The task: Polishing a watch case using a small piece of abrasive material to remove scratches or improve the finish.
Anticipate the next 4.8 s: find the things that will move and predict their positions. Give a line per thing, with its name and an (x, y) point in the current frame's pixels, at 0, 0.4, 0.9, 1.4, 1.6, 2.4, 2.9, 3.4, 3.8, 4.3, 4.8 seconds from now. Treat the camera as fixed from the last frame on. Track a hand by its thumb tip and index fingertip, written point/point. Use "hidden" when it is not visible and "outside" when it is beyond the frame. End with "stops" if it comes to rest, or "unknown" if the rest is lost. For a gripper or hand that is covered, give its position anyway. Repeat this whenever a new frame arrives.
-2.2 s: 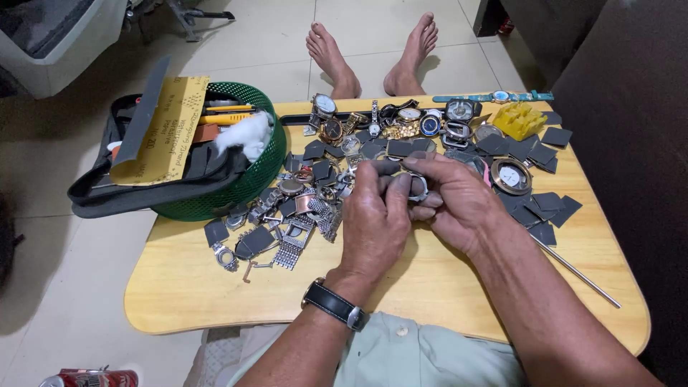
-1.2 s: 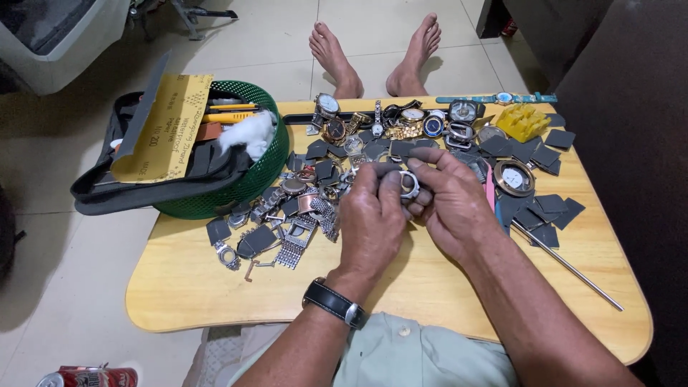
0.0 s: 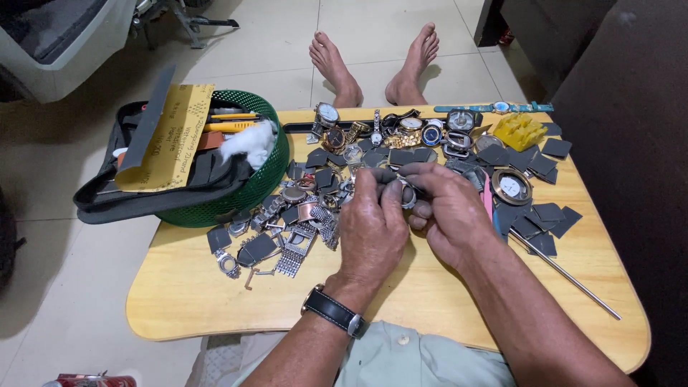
silver open watch case: (406, 195) (404, 194) (405, 195) (404, 194) (410, 197) (409, 195) (401, 194) (404, 194) (396, 196) (390, 195) (400, 193)
small dark sandpaper piece: (411, 183) (405, 183) (403, 178) (404, 176) (402, 174) (405, 174) (402, 175) (404, 176) (397, 178) (394, 183) (404, 176)
left hand: (392, 182)/(394, 179) (391, 185)/(392, 176) (392, 188)/(393, 171) (389, 183)/(390, 165) (399, 187)/(395, 164) (396, 184)/(393, 163) (388, 182)/(378, 159) (391, 184)/(389, 166) (380, 180)/(387, 178) (376, 178)/(379, 178) (385, 183)/(393, 186)
right hand: (415, 178)/(405, 165) (407, 173)/(403, 167) (410, 173)/(406, 163) (407, 172)/(405, 165) (409, 170)/(406, 164) (413, 173)/(408, 166) (409, 172)/(403, 164) (410, 173)/(407, 163) (402, 173)/(409, 163) (396, 177)/(405, 163) (410, 169)/(418, 158)

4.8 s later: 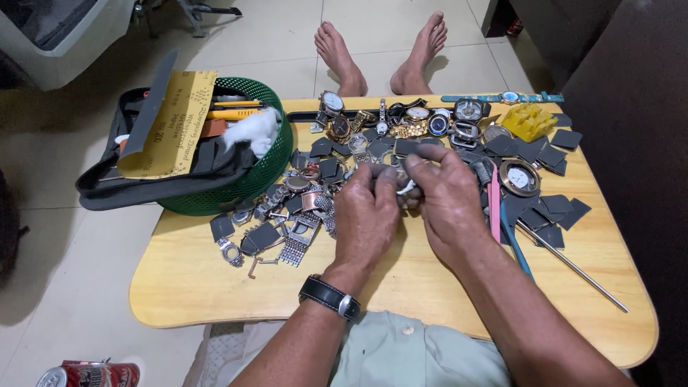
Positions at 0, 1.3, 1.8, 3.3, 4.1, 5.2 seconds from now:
silver open watch case: (403, 184) (407, 183) (389, 185) (401, 181) hidden (385, 178)
small dark sandpaper piece: (407, 167) (412, 162) (393, 183) (404, 165) (401, 173) (399, 172)
round steel watch case with band links: (297, 183) (297, 183) (297, 183) (297, 183) (297, 183) (292, 166)
left hand: (388, 173)/(396, 176) (389, 176)/(403, 180) (370, 173)/(381, 173) (381, 177)/(395, 173) (379, 168)/(382, 161) (287, 170)/(281, 155)
right hand: (414, 159)/(422, 149) (417, 154)/(419, 149) (391, 174)/(403, 155) (409, 155)/(414, 150) (409, 163)/(421, 152) (403, 167)/(415, 154)

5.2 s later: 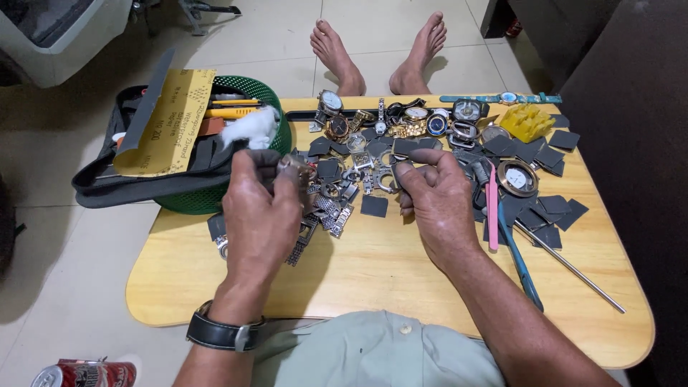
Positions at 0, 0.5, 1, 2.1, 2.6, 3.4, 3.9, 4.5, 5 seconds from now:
small dark sandpaper piece: (398, 174) (399, 174) (349, 195) (403, 190) (413, 182) (403, 180) (408, 178) (397, 174) (404, 170)
round steel watch case with band links: (291, 168) (375, 173) (232, 159) (384, 186) (391, 184) (398, 203) (400, 199) (392, 198) (397, 202)
left hand: (286, 172)/(280, 157) (393, 180)/(381, 148) (257, 145)/(237, 134) (392, 181)/(373, 170) (387, 191)/(374, 172) (399, 197)/(408, 170) (407, 204)/(394, 171) (396, 208)/(379, 169) (400, 210)/(386, 166)
right hand: (402, 169)/(414, 156) (404, 169)/(412, 158) (355, 193)/(357, 173) (404, 176)/(412, 168) (417, 169)/(427, 160) (402, 176)/(415, 163) (411, 169)/(418, 158) (400, 173)/(411, 155) (402, 165)/(406, 149)

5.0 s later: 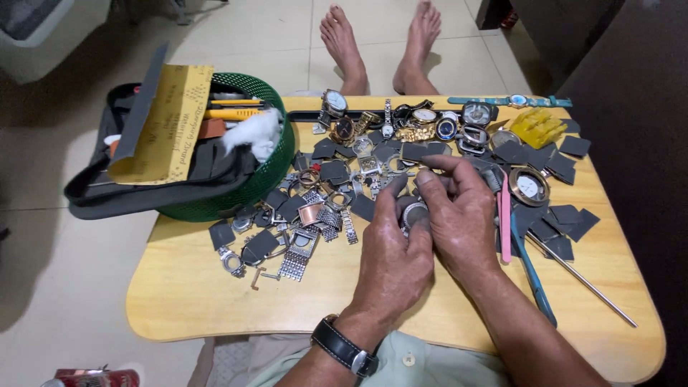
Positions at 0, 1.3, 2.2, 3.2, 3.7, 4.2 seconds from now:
small dark sandpaper piece: (420, 181) (415, 172) (407, 182) (409, 187) (417, 181) (409, 190)
round steel watch case with band links: (415, 216) (416, 212) (409, 214) (408, 215) (406, 218) (400, 210)
left hand: (419, 224)/(402, 177) (423, 221)/(399, 174) (411, 218)/(392, 178) (421, 216)/(404, 194) (415, 222)/(420, 206) (409, 217)/(416, 207)
right hand: (419, 175)/(422, 158) (418, 165)/(422, 161) (410, 182)/(407, 169) (429, 176)/(432, 165) (422, 174)/(426, 164) (408, 182)/(408, 167)

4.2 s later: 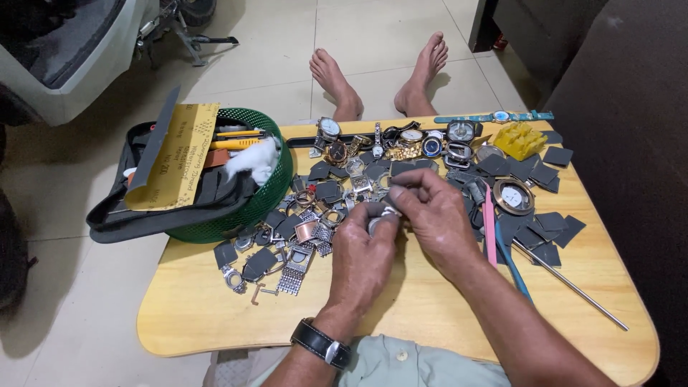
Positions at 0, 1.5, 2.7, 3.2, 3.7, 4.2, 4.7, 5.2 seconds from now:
silver open watch case: hidden (386, 205) (388, 205) (361, 191) (397, 203) stops
small dark sandpaper piece: (391, 199) (401, 198) (401, 196) (400, 195) (405, 193) (399, 201) (395, 199) (400, 193)
round steel watch case with band links: (384, 218) (313, 208) (311, 211) hidden hidden hidden hidden hidden
left hand: (390, 224)/(398, 214) (328, 215)/(309, 189) (387, 212)/(376, 198) (355, 194)/(348, 190) (393, 194)/(395, 194) (382, 195)/(396, 199) (376, 196)/(392, 199) (384, 200)/(397, 201)
right hand: (390, 192)/(390, 178) (405, 188)/(412, 176) (408, 190)/(415, 177) (406, 190)/(415, 174) (412, 183)/(417, 173) (399, 189)/(405, 177) (400, 190)/(402, 183) (405, 187)/(413, 176)

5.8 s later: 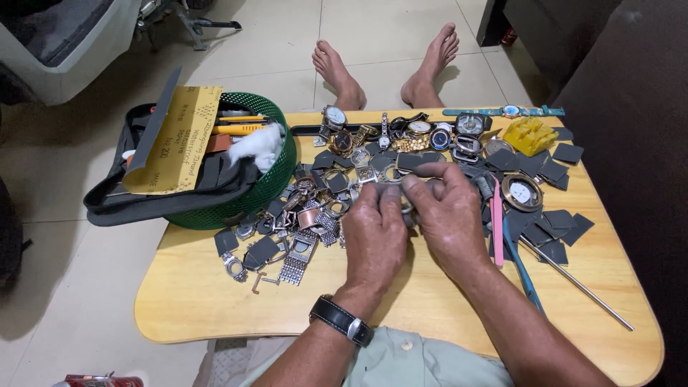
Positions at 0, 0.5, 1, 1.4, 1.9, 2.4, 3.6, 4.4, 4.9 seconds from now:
left hand: (388, 190)/(402, 193) (389, 194)/(398, 194) (383, 192)/(391, 191) (384, 190)/(392, 189) (379, 190)/(387, 185) (386, 190)/(394, 187) (392, 190)/(398, 184) (385, 192)/(391, 178) (387, 190)/(393, 176)
right hand: (410, 181)/(419, 171) (411, 184)/(419, 170) (404, 189)/(412, 176) (407, 184)/(404, 178) (409, 188)/(411, 177) (408, 185)/(412, 177) (415, 182)/(420, 172) stops

